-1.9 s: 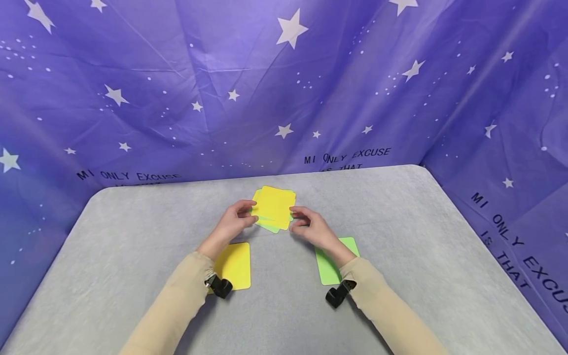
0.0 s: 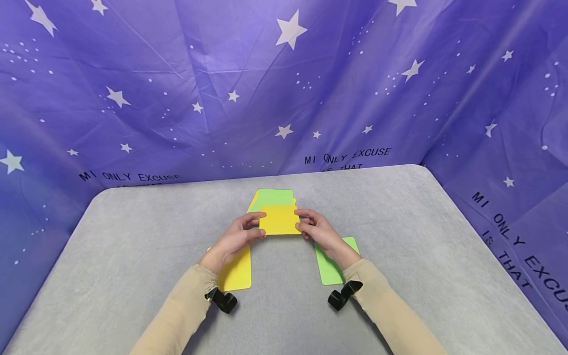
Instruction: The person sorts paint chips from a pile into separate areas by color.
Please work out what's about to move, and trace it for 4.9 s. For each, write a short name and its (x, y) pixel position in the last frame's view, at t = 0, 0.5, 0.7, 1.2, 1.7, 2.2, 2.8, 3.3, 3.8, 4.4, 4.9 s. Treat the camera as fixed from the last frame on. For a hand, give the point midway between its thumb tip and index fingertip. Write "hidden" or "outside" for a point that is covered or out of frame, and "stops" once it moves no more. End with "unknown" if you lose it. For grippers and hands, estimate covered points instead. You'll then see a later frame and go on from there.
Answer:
yellow paint chip: (280, 220) (279, 219) (278, 221) (277, 227) (275, 232) (269, 238) (260, 243) (252, 247) (244, 254) (235, 262) (229, 266)
left hand: (268, 225) (267, 224) (266, 225) (265, 229) (262, 236) (255, 241) (244, 247) (238, 250) (229, 257) (222, 266) (217, 270)
right hand: (299, 220) (299, 220) (298, 220) (298, 225) (296, 232) (290, 236) (280, 241) (274, 245) (266, 253) (257, 262) (251, 266)

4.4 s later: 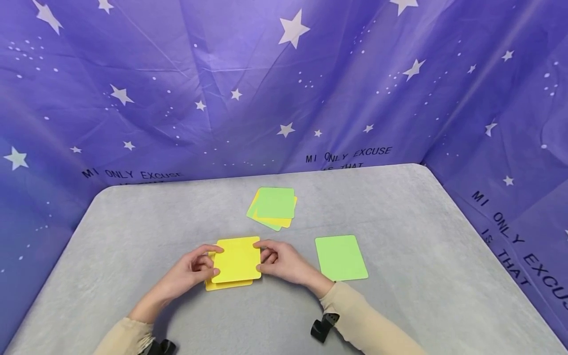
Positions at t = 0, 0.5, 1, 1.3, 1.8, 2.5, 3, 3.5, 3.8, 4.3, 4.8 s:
left hand: (224, 263) (219, 267) (219, 266) (216, 266) (217, 261) (226, 253) (238, 243) (251, 232) (256, 222) (261, 210) (263, 210)
right hand: (259, 260) (252, 264) (251, 263) (250, 263) (250, 264) (259, 258) (271, 247) (281, 236) (288, 228) (296, 215) (295, 213)

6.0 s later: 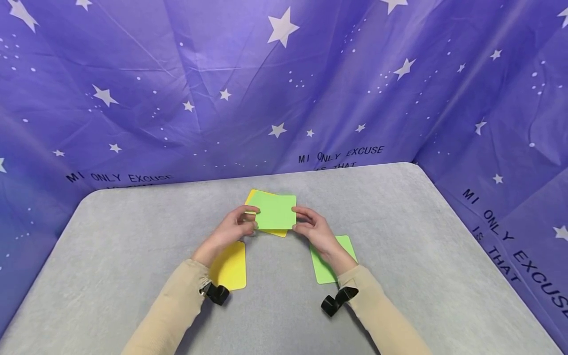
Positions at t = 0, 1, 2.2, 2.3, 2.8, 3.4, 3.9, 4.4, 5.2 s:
green paint chip: (276, 212) (285, 219) (302, 227) (303, 228) (311, 232) (319, 238) (325, 244) (329, 249) (331, 253)
left hand: (261, 218) (271, 223) (287, 232) (289, 233) (297, 237) (305, 243) (311, 248) (316, 252) (316, 257)
right hand: (296, 219) (306, 222) (322, 231) (323, 231) (332, 236) (338, 241) (344, 247) (347, 250) (350, 254)

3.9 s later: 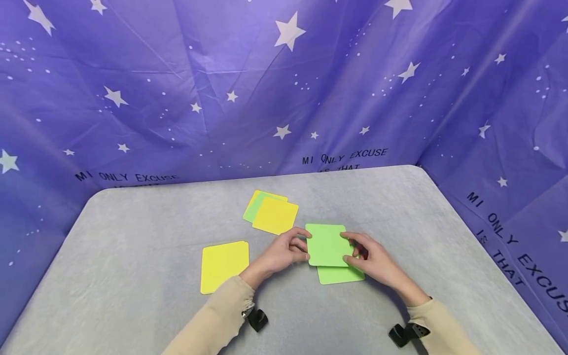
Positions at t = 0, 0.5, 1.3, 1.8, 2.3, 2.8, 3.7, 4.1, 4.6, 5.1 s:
green paint chip: (328, 245) (332, 250) (335, 253) (337, 258) stops
left hand: (315, 249) (319, 253) (319, 258) (318, 258) (313, 255) (306, 250) (284, 229) (274, 221) (267, 215) (270, 215)
right hand: (347, 248) (350, 251) (353, 256) (356, 258) (354, 253) (344, 245) (325, 235) (315, 230) (303, 224) (301, 222)

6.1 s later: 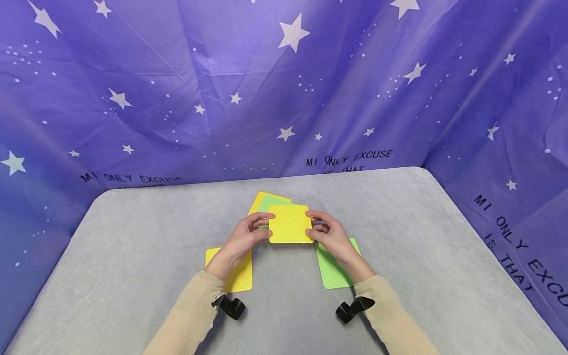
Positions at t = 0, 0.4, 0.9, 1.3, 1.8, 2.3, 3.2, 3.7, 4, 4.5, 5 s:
yellow paint chip: (290, 224) (290, 227) (287, 233) (277, 235) (270, 236) (262, 242) (247, 254) (239, 262) (234, 265) (229, 268) (229, 268)
left hand: (277, 226) (275, 230) (270, 235) (261, 239) (254, 240) (245, 246) (230, 257) (222, 263) (218, 266) (215, 270) (214, 269)
right hand: (310, 224) (310, 227) (306, 231) (298, 231) (291, 233) (283, 241) (268, 255) (260, 261) (255, 265) (250, 267) (250, 268)

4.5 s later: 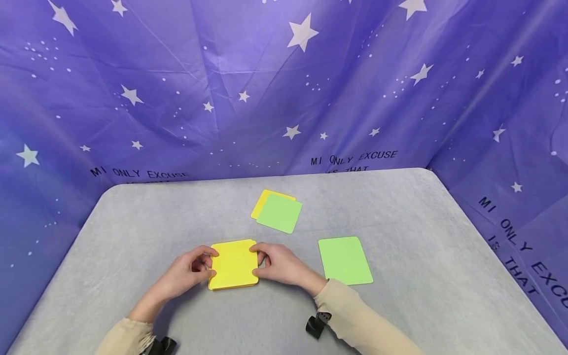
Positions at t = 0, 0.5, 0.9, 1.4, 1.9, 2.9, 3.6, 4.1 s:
green paint chip: (280, 213) (280, 213) (280, 213) (280, 213) (280, 213) (284, 212) (289, 216) (298, 219)
left hand: (221, 265) (219, 264) (224, 260) (236, 254) (248, 241) (269, 210) (273, 218) (280, 223)
right hand: (255, 263) (254, 264) (256, 261) (266, 254) (280, 244) (298, 218) (305, 219) (313, 221)

